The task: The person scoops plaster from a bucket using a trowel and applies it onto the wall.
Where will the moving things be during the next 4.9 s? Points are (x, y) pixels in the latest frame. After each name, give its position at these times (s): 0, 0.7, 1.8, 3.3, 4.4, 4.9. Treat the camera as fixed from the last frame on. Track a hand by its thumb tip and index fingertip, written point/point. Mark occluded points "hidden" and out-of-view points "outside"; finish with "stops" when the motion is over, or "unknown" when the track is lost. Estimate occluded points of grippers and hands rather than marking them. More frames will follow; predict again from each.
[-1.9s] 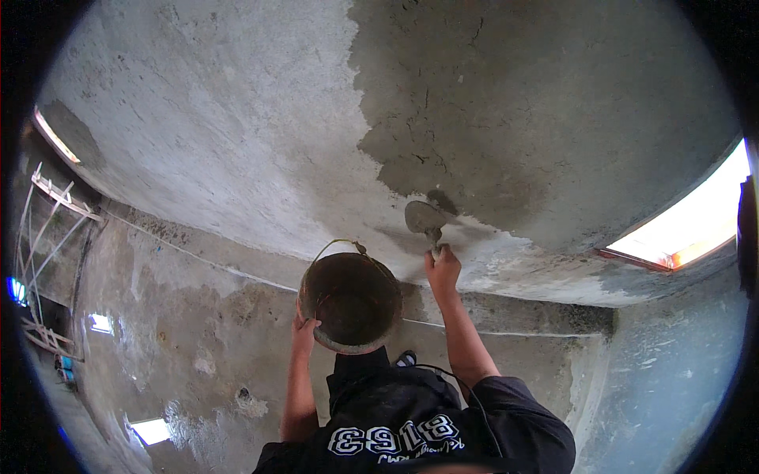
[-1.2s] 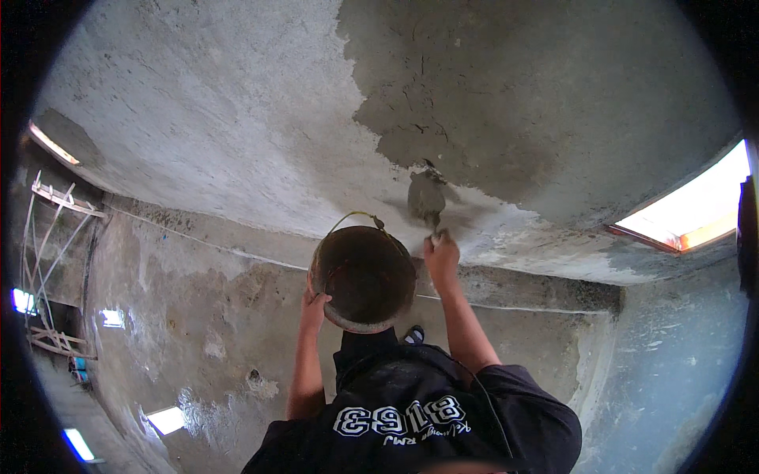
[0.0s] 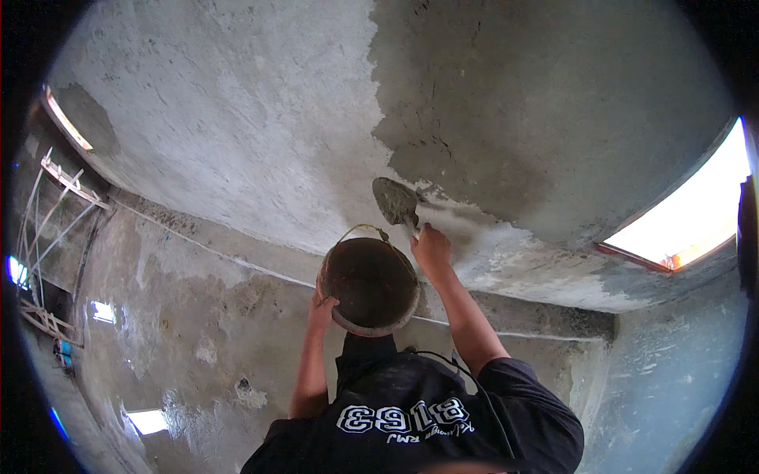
plaster bucket: (369, 286) (371, 288) (374, 284) (375, 286) (360, 298) (364, 289)
pointed trowel: (397, 204) (405, 197) (421, 171) (419, 149) (429, 191) (464, 355)
left hand: (335, 299)/(329, 280) (336, 299)/(326, 272) (337, 297)/(333, 278) (343, 299)/(332, 269) (328, 316)/(318, 295) (329, 306)/(326, 290)
right hand: (412, 236)/(425, 228) (421, 232)/(432, 225) (431, 211)/(445, 209) (424, 187)/(436, 187) (426, 221)/(435, 222) (450, 342)/(451, 343)

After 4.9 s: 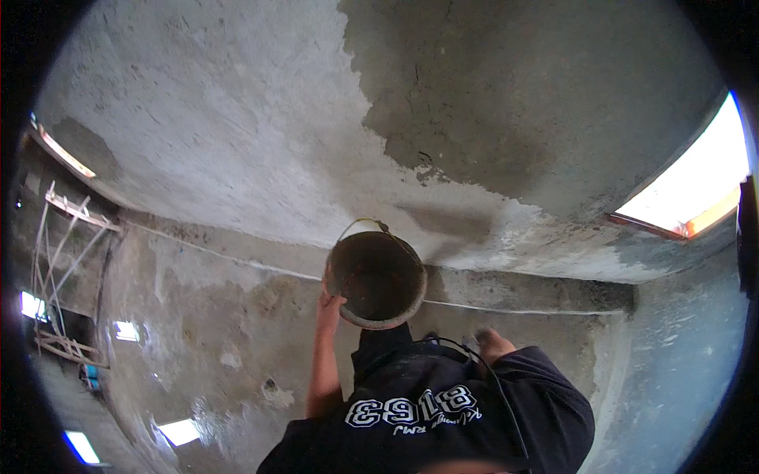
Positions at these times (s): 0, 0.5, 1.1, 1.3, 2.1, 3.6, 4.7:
plaster bucket: (376, 280) (382, 278) (361, 292) (364, 289) (421, 280) (441, 286) (448, 295)
pointed trowel: (484, 338) (496, 357) (428, 171) (423, 212) (502, 416) (456, 298) (437, 314)
left hand: (342, 300)/(339, 284) (346, 293)/(343, 276) (329, 312)/(329, 307) (333, 310)/(330, 302) (386, 291)/(381, 267) (408, 278)/(402, 271) (414, 287)/(406, 274)
right hand: (469, 326)/(470, 326) (489, 368)/(493, 369) (435, 204)/(446, 205) (433, 238)/(442, 238) (489, 417)/(489, 419) (480, 330)/(464, 324) (449, 331)/(439, 329)

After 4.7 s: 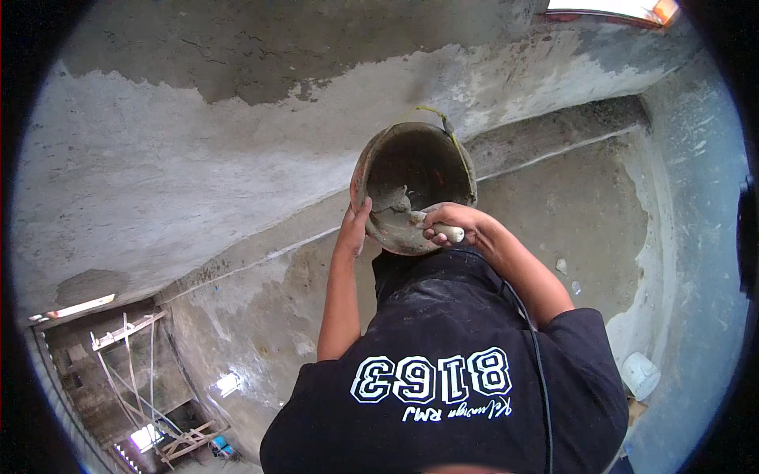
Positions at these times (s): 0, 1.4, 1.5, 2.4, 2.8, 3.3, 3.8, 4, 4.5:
plaster bucket: (414, 186) (389, 185) (389, 186) (368, 200) (364, 201) (360, 204) (361, 202) (356, 204) (345, 213)
pointed trowel: (403, 213) (455, 163) (451, 163) (404, 182) (388, 156) (379, 183) (352, 150) (353, 147) (381, 124)
left hand: (369, 198)/(363, 188) (357, 212)/(346, 198) (356, 212)/(344, 195) (346, 227)/(353, 228) (343, 233)/(348, 234) (338, 237)/(343, 239) (338, 235)/(344, 238) (335, 238)/(341, 241) (324, 249)/(331, 250)
right hand: (425, 225)/(416, 228) (470, 225)/(459, 203) (464, 225)/(454, 203) (441, 230)/(434, 221) (422, 208)/(415, 200) (416, 224)/(409, 213) (396, 198)/(383, 189) (395, 175)/(378, 192) (416, 155)/(424, 143)

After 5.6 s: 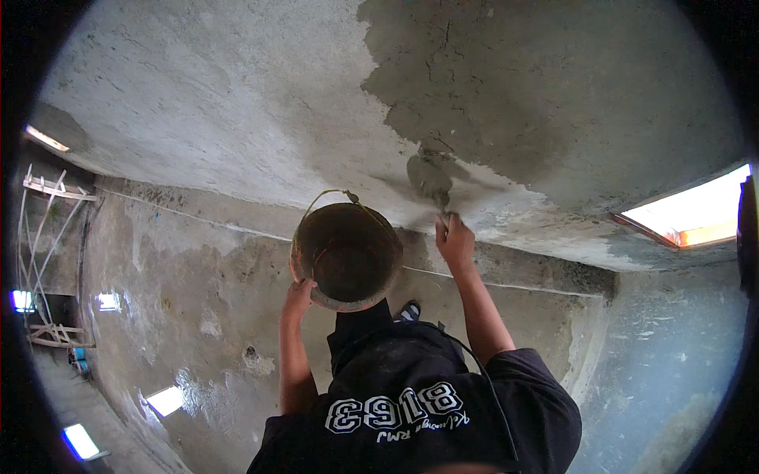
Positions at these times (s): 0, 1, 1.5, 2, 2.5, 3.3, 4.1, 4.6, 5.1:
plaster bucket: (347, 257) (351, 256) (353, 256) (351, 259) (353, 252) (356, 249) (359, 249) stops
pointed trowel: (432, 181) (434, 200) (411, 197) (435, 155) (448, 135) (459, 178) (464, 131) (440, 129) (446, 107)
left hand: (312, 280)/(314, 286) (315, 278)/(315, 285) (316, 278)/(315, 281) (312, 278)/(313, 283) (313, 272)/(317, 277) (318, 269)/(319, 274) (321, 270)/(321, 273) (330, 269)/(327, 274) (328, 275)/(326, 276)
right hand: (439, 221)/(449, 218) (436, 230)/(444, 235) (423, 222)/(433, 222) (437, 187)/(448, 190) (444, 173)/(454, 177) (451, 208)/(460, 211) (453, 170)/(463, 171) (439, 175)/(451, 178) (446, 157)/(452, 164)

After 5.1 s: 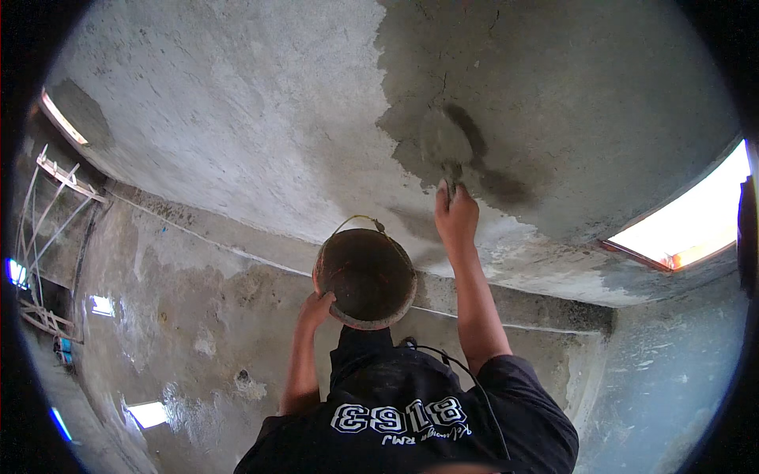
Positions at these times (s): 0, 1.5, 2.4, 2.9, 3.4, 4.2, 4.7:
plaster bucket: (365, 278) (367, 278) (374, 283) (369, 285) (366, 288) (367, 284) (381, 283)
pointed trowel: (445, 146) (424, 192) (418, 171) (456, 158) (463, 143) (418, 207) (449, 310)
left hand: (331, 295)/(328, 299) (333, 291)/(329, 293) (342, 296)/(337, 295) (337, 299)/(334, 301) (334, 301)/(332, 303) (335, 299)/(332, 301) (343, 289)/(342, 288)
right hand: (443, 188)/(449, 196) (425, 218)/(438, 223) (429, 211)/(438, 218) (452, 191)/(458, 206) (456, 176)/(460, 192) (422, 236)/(422, 241) (449, 327)/(452, 327)

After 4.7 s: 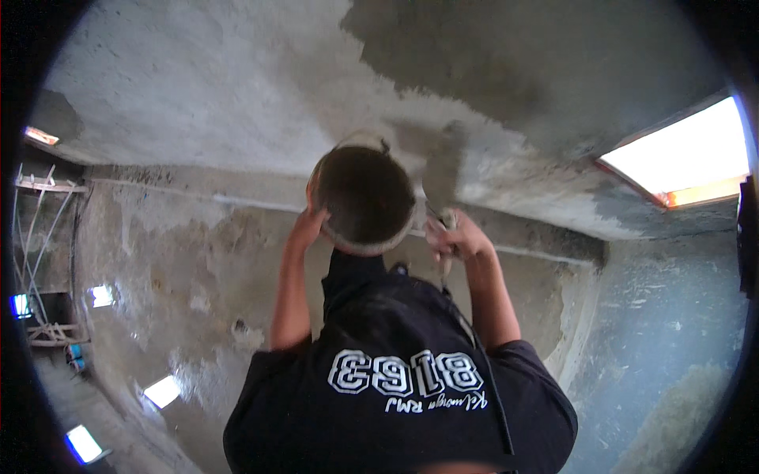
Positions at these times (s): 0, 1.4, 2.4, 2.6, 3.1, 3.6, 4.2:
plaster bucket: (362, 199) (397, 211) (398, 214) (399, 215) (394, 211) (388, 204) (386, 208)
pointed trowel: (435, 216) (430, 253) (429, 250) (430, 245) (420, 247) (466, 252) (430, 255)
left hand: (322, 208)/(322, 209) (370, 213)/(360, 189) (370, 219)/(366, 203) (371, 222)/(367, 205) (366, 225)/(361, 195) (355, 216)/(353, 199) (352, 218)/(352, 200)
right hand: (437, 235)/(440, 235) (458, 270)/(459, 270) (445, 290)/(442, 284) (453, 284)/(453, 277) (464, 275)/(447, 256) (511, 275)/(500, 255) (462, 276)/(460, 293)

